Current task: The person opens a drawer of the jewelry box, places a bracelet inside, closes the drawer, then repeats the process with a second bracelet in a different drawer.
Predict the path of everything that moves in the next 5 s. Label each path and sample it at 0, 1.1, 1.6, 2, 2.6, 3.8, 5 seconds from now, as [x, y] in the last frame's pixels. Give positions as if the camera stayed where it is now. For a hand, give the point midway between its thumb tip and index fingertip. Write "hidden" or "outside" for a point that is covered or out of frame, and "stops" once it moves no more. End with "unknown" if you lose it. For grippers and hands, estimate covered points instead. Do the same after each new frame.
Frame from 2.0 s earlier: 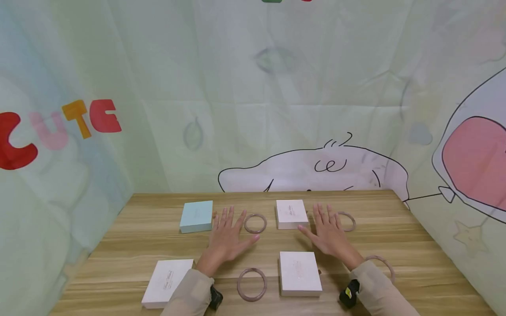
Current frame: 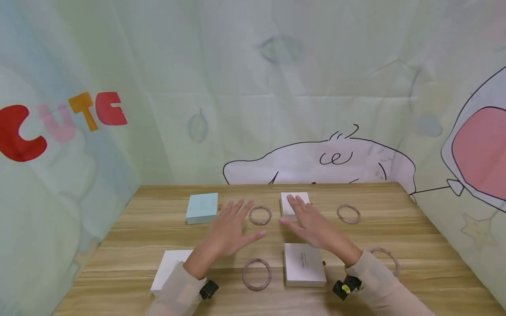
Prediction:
white jewelry box with sliding drawer: [171, 269] [171, 269] [171, 269] [171, 269] [181, 264] stops
left hand: [250, 214] [223, 232] [207, 244] [191, 255] [183, 265] [181, 270] [181, 269]
right hand: [275, 206] [237, 231] [226, 247] [215, 255] [202, 264] [191, 269] [192, 270]

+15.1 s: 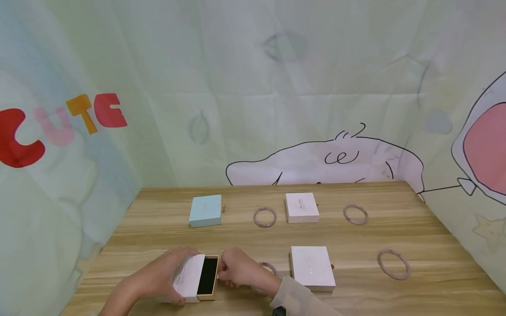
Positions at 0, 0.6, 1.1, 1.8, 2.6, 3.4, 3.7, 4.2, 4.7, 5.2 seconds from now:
right hand: [213, 276] [215, 276] [216, 277] [218, 277] [220, 277] [223, 276] stops

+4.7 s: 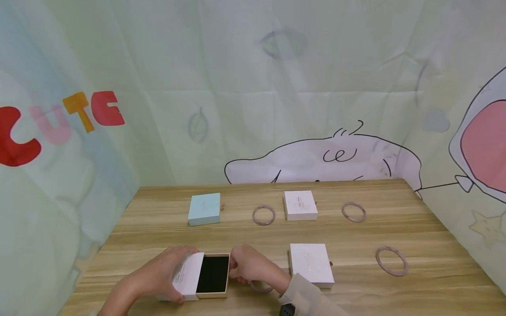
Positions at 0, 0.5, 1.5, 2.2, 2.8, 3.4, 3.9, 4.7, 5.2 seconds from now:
right hand: [225, 273] [226, 274] [231, 273] [233, 273] [231, 272] [233, 265] [239, 270] [246, 279] [247, 279]

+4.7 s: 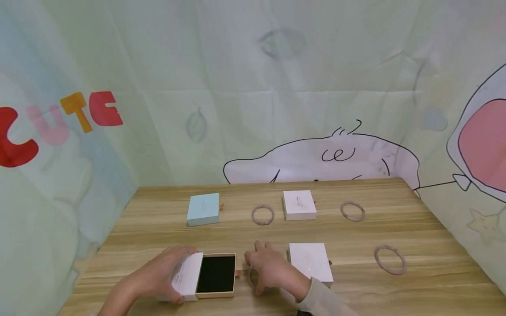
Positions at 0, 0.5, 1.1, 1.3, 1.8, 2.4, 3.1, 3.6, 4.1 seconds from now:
mauve bangle bracelet: [262, 276] [262, 276] [262, 275] [262, 273] [261, 267] [251, 261] [241, 260] [236, 262] [229, 265]
right hand: [245, 279] [246, 279] [246, 276] [246, 274] [245, 268] [236, 262] [225, 263] [219, 264] [213, 266]

